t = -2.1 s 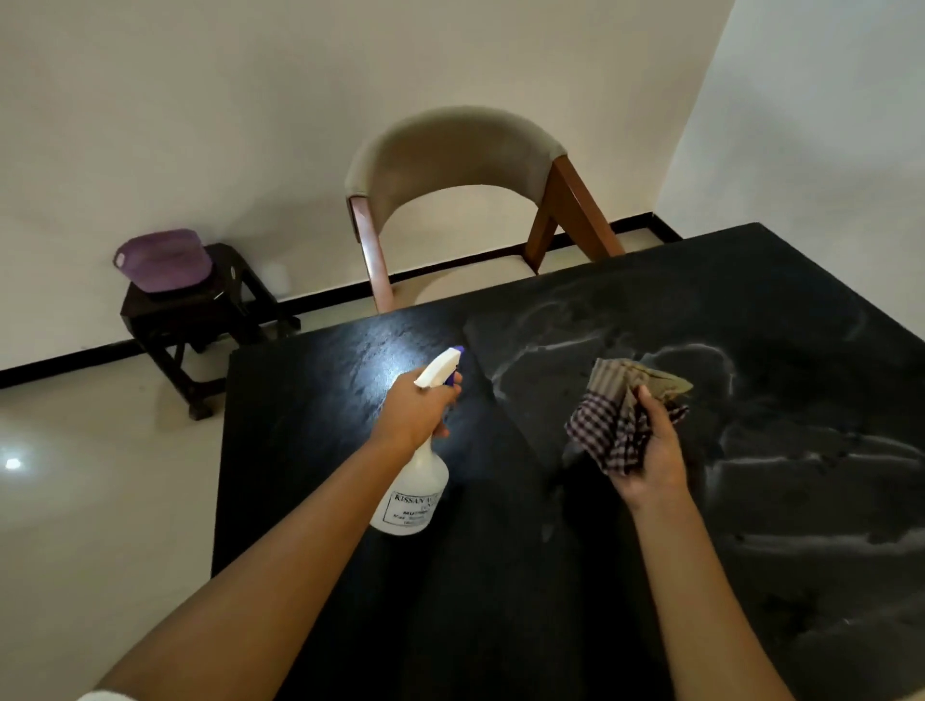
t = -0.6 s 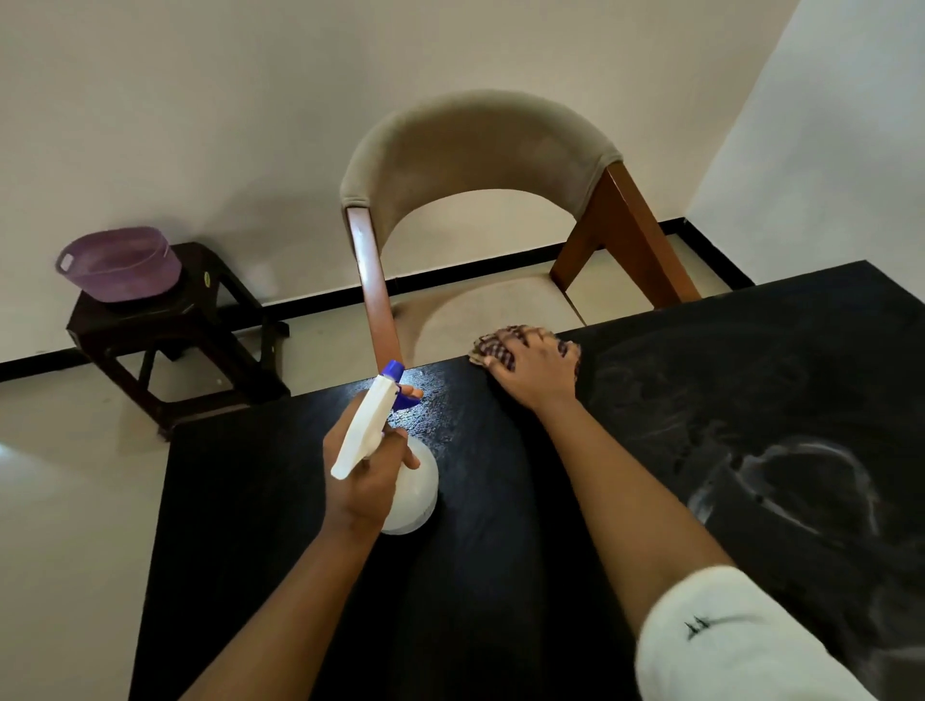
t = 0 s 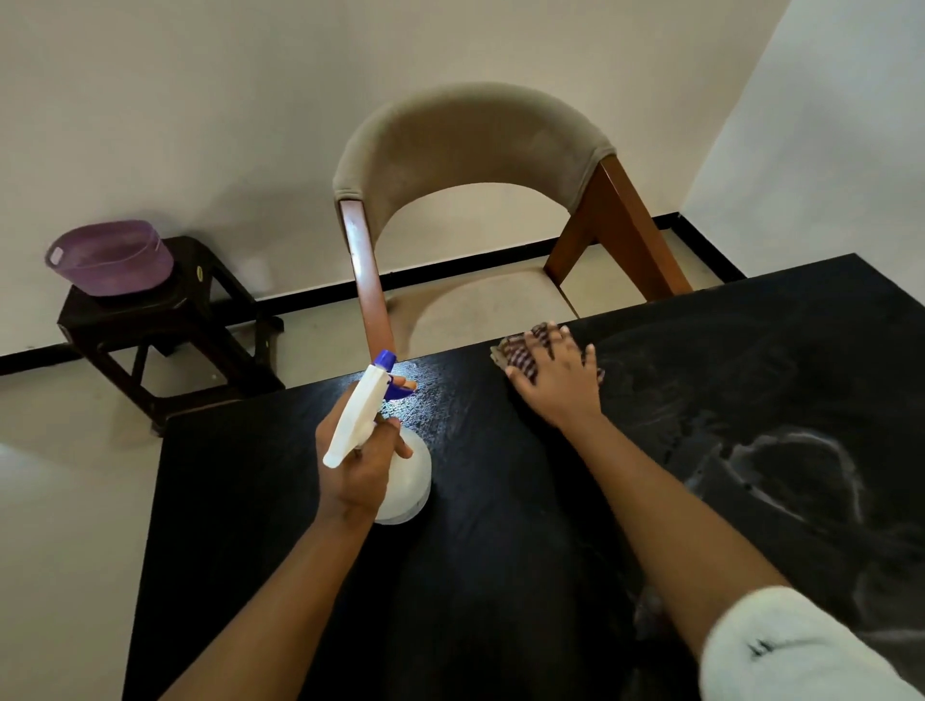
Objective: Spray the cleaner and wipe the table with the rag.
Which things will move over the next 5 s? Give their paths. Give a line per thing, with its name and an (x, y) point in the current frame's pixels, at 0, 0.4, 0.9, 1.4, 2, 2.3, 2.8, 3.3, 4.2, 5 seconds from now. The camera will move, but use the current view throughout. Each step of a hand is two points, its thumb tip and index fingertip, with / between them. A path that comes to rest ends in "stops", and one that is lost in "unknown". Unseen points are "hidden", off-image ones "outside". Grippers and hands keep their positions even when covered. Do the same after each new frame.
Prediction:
white spray bottle with blue nozzle: (383, 449) (383, 449) (384, 450) (385, 451) (390, 466) (413, 583) outside outside outside outside
checkered rag: (541, 357) (501, 487) (528, 470) (570, 442) (567, 560) (612, 529) outside outside outside outside
left hand: (391, 413)/(386, 375) (393, 412)/(389, 378) (392, 415)/(389, 383) (390, 414)/(389, 389) (397, 431)/(415, 405) (429, 528)/(437, 465) outside outside outside outside
right hand: (511, 368)/(529, 336) (475, 530)/(470, 470) (499, 499)/(506, 445) (536, 461)/(553, 418) (532, 602)/(545, 530) (575, 561)/(588, 501) outside outside outside outside

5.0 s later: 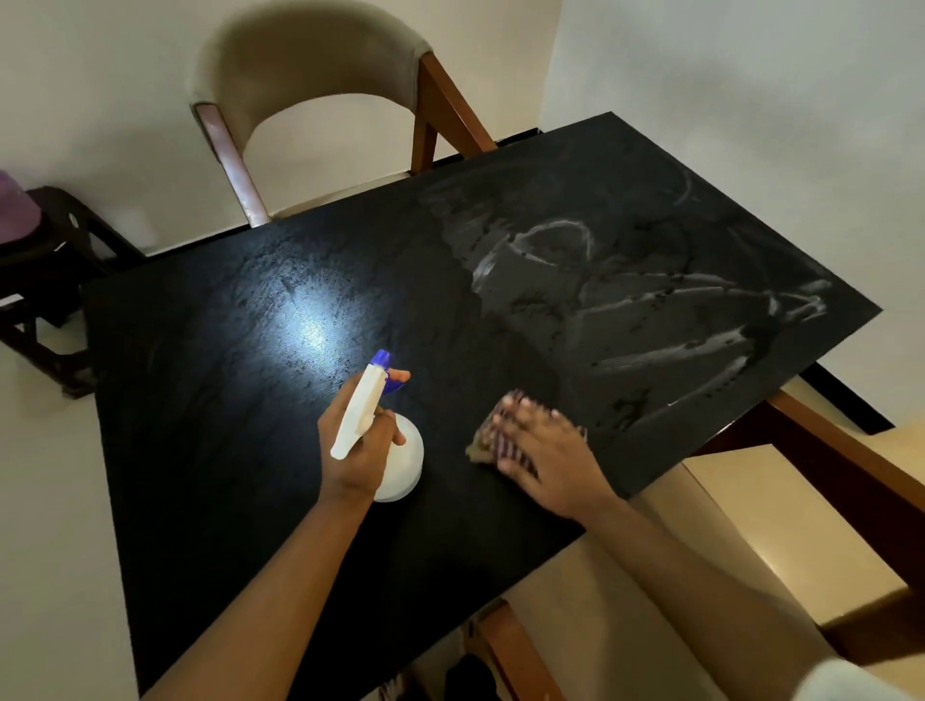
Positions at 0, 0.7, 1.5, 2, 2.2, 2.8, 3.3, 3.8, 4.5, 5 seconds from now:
white spray bottle with blue nozzle: (377, 435) (377, 441) (378, 438) (377, 441) (372, 424) (355, 210) (361, 217) (363, 231) (421, 379) (545, 548)
checkered rag: (519, 434) (581, 448) (526, 527) (567, 519) (578, 511) (420, 186) (407, 185) (456, 247) (592, 406) (689, 611)
left hand: (383, 418)/(397, 368) (385, 409)/(399, 373) (390, 405)/(393, 375) (385, 415)/(404, 380) (376, 384)/(392, 348) (358, 184)/(354, 146) (366, 186)/(349, 160) (372, 205)/(371, 170) (439, 354)/(434, 315) (554, 500)/(566, 469)
right hand: (502, 459)/(501, 417) (556, 459)/(573, 419) (503, 559)/(509, 504) (554, 531)/(576, 491) (570, 489)/(590, 460) (411, 191)/(420, 173) (381, 189)/(392, 172) (438, 258)/(446, 233) (574, 418)/(587, 380) (680, 610)/(679, 596)

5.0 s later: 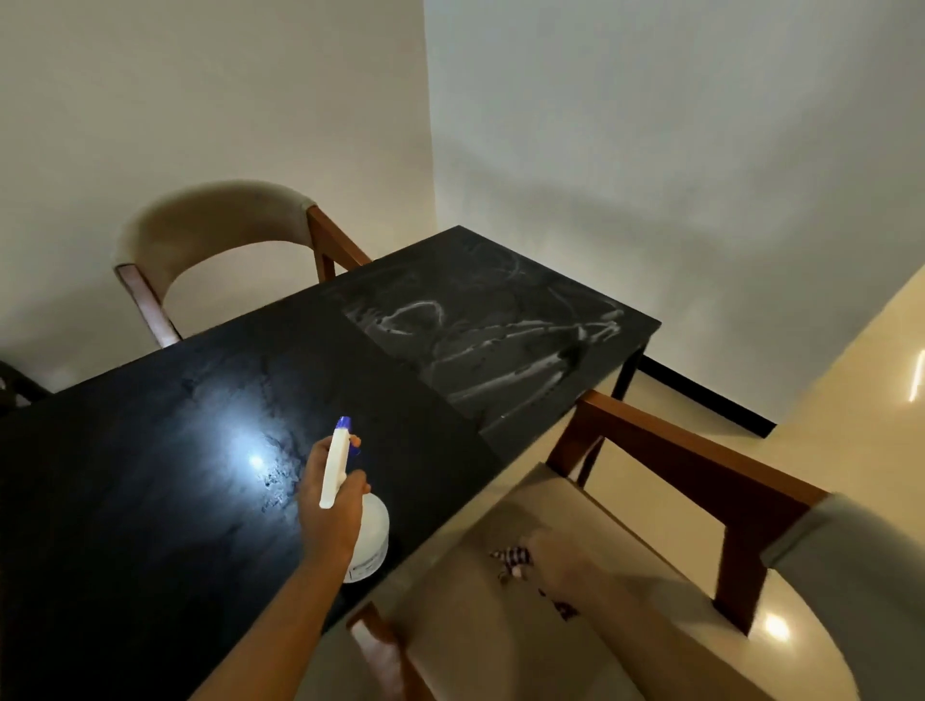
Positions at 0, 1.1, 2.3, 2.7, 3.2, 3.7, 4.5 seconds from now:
white spray bottle with blue nozzle: (351, 509) (736, 625) (716, 474) (647, 462) (604, 467) (561, 487) (558, 470)
checkered rag: (523, 569) (815, 560) (694, 335) (582, 308) (506, 436) (502, 432) (472, 393)
left hand: (359, 473)/(358, 444) (733, 555)/(695, 524) (674, 418)/(654, 416) (599, 420)/(581, 424) (559, 458)/(558, 445) (521, 474)/(504, 487) (517, 460)/(502, 468)
right hand: (512, 567)/(519, 562) (802, 519)/(766, 514) (691, 307)/(667, 322) (572, 288)/(557, 301) (529, 457)/(498, 452) (522, 449)/(482, 444) (479, 403)/(450, 394)

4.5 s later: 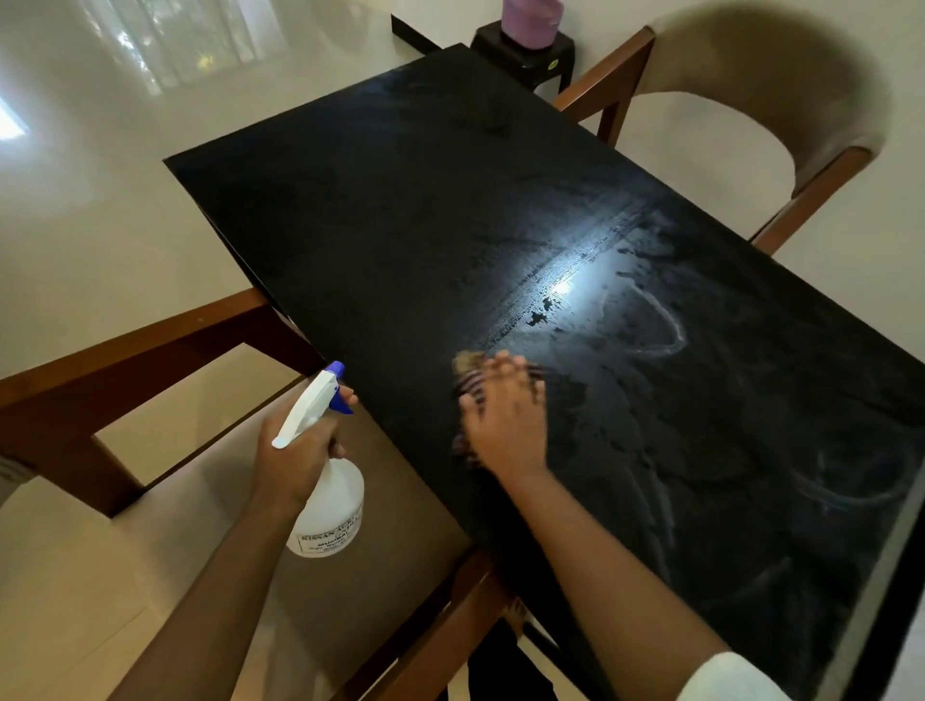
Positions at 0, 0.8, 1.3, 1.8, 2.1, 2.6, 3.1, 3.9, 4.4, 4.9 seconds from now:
white spray bottle with blue nozzle: (322, 477) (362, 398) (408, 352) (437, 335) (454, 323) (480, 313) (570, 257) (551, 228) (566, 214) (570, 210)
checkered rag: (491, 395) (608, 357) (613, 340) (579, 321) (622, 316) (672, 317) (678, 313) (678, 267) (717, 260) (730, 248)
left hand: (332, 416)/(331, 401) (380, 342)/(389, 304) (424, 306)/(440, 269) (452, 296)/(460, 259) (471, 288)/(479, 250) (507, 271)/(535, 246) (627, 229)/(631, 228) (549, 214)/(590, 175) (569, 195)/(600, 164) (581, 186)/(594, 161)
right hand: (468, 399)/(492, 368) (578, 349)/(609, 325) (583, 330)/(611, 308) (551, 319)/(569, 289) (586, 310)/(612, 286) (644, 306)/(667, 283) (649, 303)/(678, 280) (646, 259)/(671, 239) (688, 248)/(717, 236) (702, 233)/(727, 223)

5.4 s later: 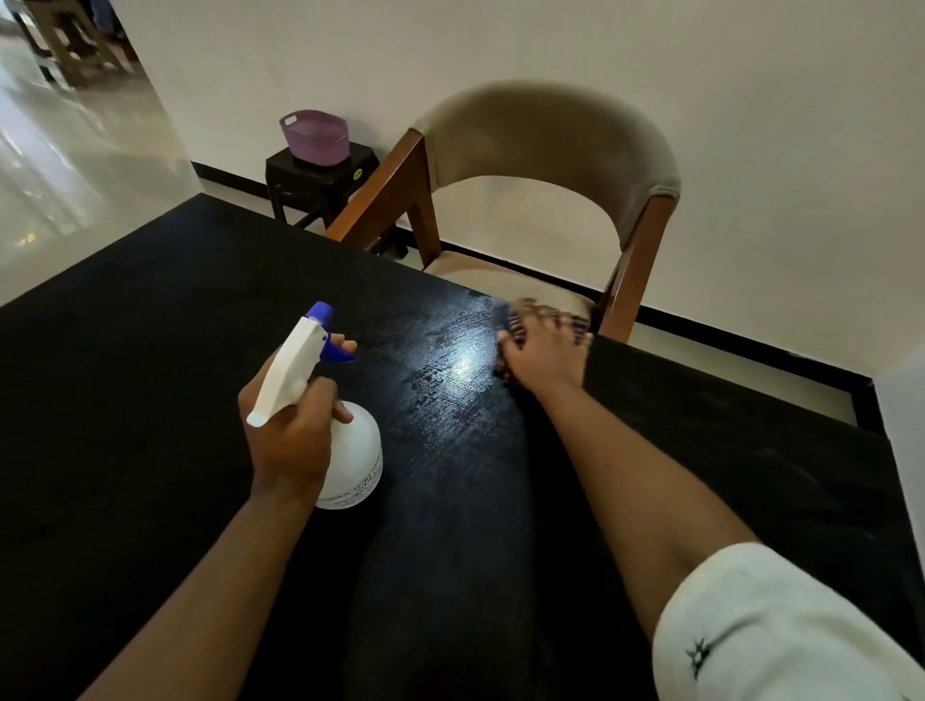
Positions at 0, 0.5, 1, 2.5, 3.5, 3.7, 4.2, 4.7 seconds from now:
checkered rag: (541, 334) (492, 319) (565, 360) outside outside outside outside outside
right hand: (503, 330)/(525, 305) (455, 318)/(473, 289) (532, 363)/(545, 331) outside outside outside outside outside

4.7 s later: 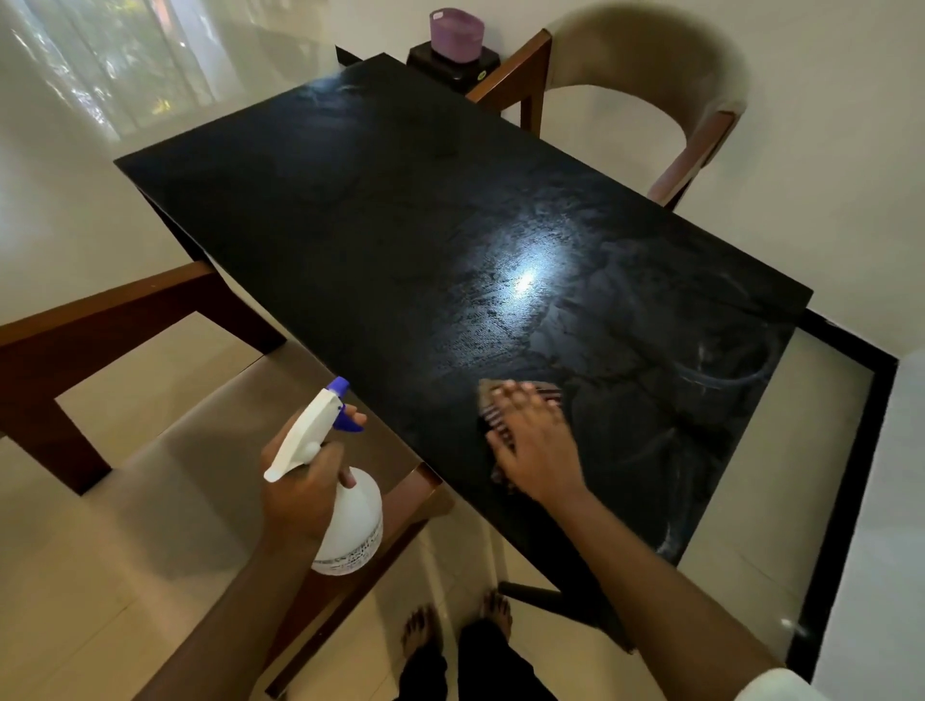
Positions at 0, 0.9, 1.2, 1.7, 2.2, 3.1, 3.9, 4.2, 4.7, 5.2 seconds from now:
white spray bottle with blue nozzle: (331, 489) (333, 491) (350, 472) (424, 376) (463, 342) (487, 327) (516, 311) (515, 316) (514, 316) (557, 289)
checkered rag: (517, 418) (585, 419) (473, 438) (529, 387) (585, 339) (586, 336) (660, 281) (581, 324) (629, 310) (631, 260)
left hand: (333, 443)/(322, 413) (331, 441)/(311, 402) (352, 425)/(339, 397) (427, 333)/(424, 293) (465, 316)/(463, 272) (485, 302)/(495, 265) (508, 289)/(527, 252) (507, 294)/(527, 254) (514, 289)/(517, 262) (552, 266)/(570, 228)
right hand: (494, 431)/(502, 390) (556, 418)/(572, 392) (451, 469)/(450, 423) (512, 404)/(506, 362) (553, 348)/(565, 316) (572, 343)/(565, 311) (638, 280)/(655, 258) (565, 335)/(555, 303) (604, 314)/(604, 284) (608, 263)/(610, 238)

